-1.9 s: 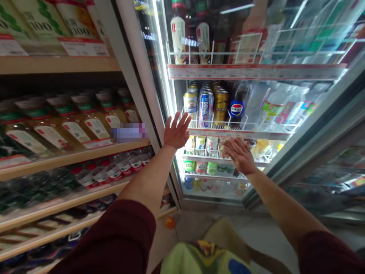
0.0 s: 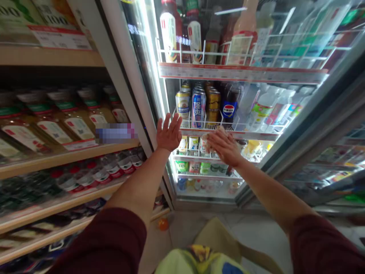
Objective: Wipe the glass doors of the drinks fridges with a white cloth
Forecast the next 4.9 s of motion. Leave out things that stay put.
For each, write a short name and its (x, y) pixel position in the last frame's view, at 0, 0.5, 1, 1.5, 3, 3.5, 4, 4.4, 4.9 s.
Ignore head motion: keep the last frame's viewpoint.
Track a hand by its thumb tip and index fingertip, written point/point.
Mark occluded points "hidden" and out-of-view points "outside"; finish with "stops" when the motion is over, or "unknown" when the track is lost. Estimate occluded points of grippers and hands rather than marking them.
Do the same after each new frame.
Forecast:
white cloth: (214, 141) (215, 132) (210, 132) (206, 143) (236, 146) (229, 149) (235, 144) (230, 142) (214, 143)
left hand: (180, 131)/(181, 117) (181, 131)/(183, 117) (181, 132)/(185, 119) (182, 132)/(186, 119) (189, 135)/(179, 122) (189, 136)/(179, 122) (189, 136)/(179, 122) (189, 136)/(180, 122) (190, 137)/(184, 125)
right hand: (214, 144)/(205, 137) (211, 140)/(205, 135) (208, 140)/(203, 135) (198, 155)/(200, 145) (234, 151)/(228, 145) (228, 155)/(220, 151) (233, 151)/(226, 143) (229, 147)/(223, 139) (214, 148)/(206, 142)

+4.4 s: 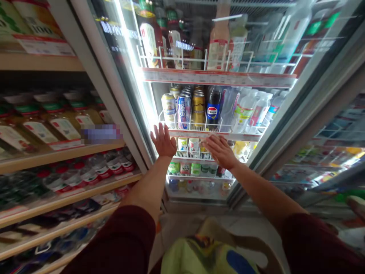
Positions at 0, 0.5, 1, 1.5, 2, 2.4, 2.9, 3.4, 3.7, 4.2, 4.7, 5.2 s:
white cloth: (212, 144) (196, 145) (201, 148) (210, 132) (226, 118) (216, 133) (198, 98) (179, 129) (185, 131) (164, 119) (152, 115) (154, 127)
left hand: (174, 138)/(166, 125) (176, 138)/(170, 128) (177, 139)/(173, 128) (175, 138)/(170, 127) (174, 138)/(167, 126) (174, 138)/(166, 126) (174, 138)/(166, 126) (180, 144)/(173, 128) (187, 143)/(190, 128) (175, 128)/(169, 115) (162, 123)/(156, 110) (162, 134)/(155, 122)
right hand: (212, 149)/(204, 141) (197, 150)/(187, 143) (200, 152)/(189, 145) (208, 139)/(200, 131) (218, 130)/(213, 118) (214, 141)/(205, 132) (193, 113)/(186, 96) (179, 138)/(170, 126) (201, 134)/(194, 122) (234, 129)/(235, 115) stops

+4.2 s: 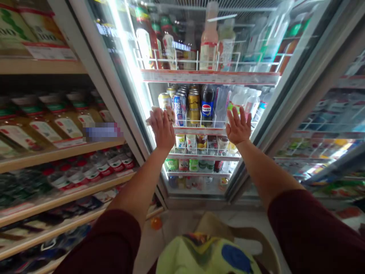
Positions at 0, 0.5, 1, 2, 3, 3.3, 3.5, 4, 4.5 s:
white cloth: (161, 116) (149, 113) (151, 124) (169, 126) (179, 111) (191, 132) (163, 101) (144, 102) (149, 102)
left hand: (171, 125)/(165, 113) (159, 120)/(153, 109) (159, 131)/(152, 120) (177, 136)/(176, 124) (185, 123)/(191, 112) (190, 134)/(199, 130) (174, 116)/(174, 104) (155, 114)/(152, 101) (158, 116)/(155, 100)

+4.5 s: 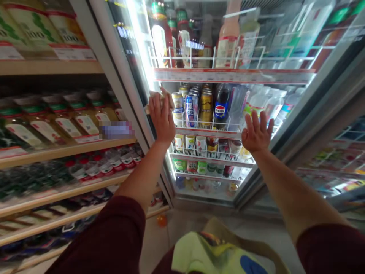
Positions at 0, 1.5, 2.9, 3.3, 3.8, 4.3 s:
white cloth: (160, 101) (175, 90) (166, 46) (161, 33) (181, 71) (161, 92)
left hand: (169, 115)/(167, 99) (185, 106)/(185, 88) (180, 71)/(179, 47) (185, 72)/(184, 53) (190, 93)/(197, 85) (172, 110)/(178, 98)

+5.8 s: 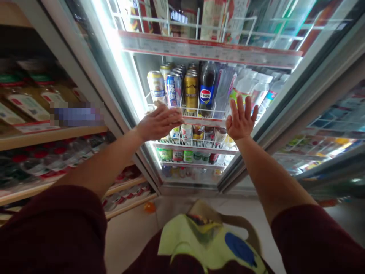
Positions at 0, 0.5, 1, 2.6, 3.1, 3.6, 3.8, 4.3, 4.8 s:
white cloth: (168, 116) (178, 124) (178, 102) (161, 33) (163, 50) (166, 80) (172, 87) (136, 175) outside
glass fridge door: (200, 84) (200, 84) (200, 84) (200, 85) (201, 86) (200, 98) (200, 103) (213, 133) (210, 134)
left hand: (171, 124)/(177, 117) (179, 130)/(188, 127) (182, 107)/(192, 104) (177, 75)/(188, 49) (182, 86)/(188, 68) (179, 106)/(188, 90) (179, 112)/(188, 94) unknown
right hand: (228, 116)/(231, 99) (229, 117)/(232, 99) (230, 117)/(231, 102) (278, 129)/(296, 116) (269, 128)/(277, 129) unknown

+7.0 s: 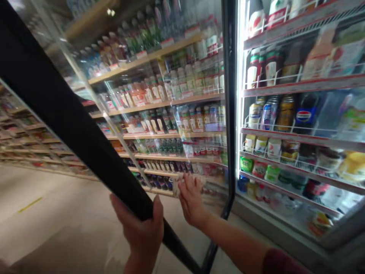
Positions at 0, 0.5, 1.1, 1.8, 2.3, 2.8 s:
white cloth: (186, 183) (172, 147) (179, 76) (192, 54) (184, 36) (184, 30)
glass fridge door: (157, 122) (156, 114) (170, 119) (160, 89) (158, 87) (156, 88)
left hand: (156, 196)/(105, 198) (138, 176)/(109, 170) (144, 126)/(126, 107) (126, 71)/(73, 27) (126, 23)/outside (117, 0)/outside
right hand: (183, 197)/(179, 183) (179, 151)/(168, 146) (188, 85)/(181, 69) (185, 63)/(181, 44) (180, 46)/(175, 22) (191, 30)/(172, 35)

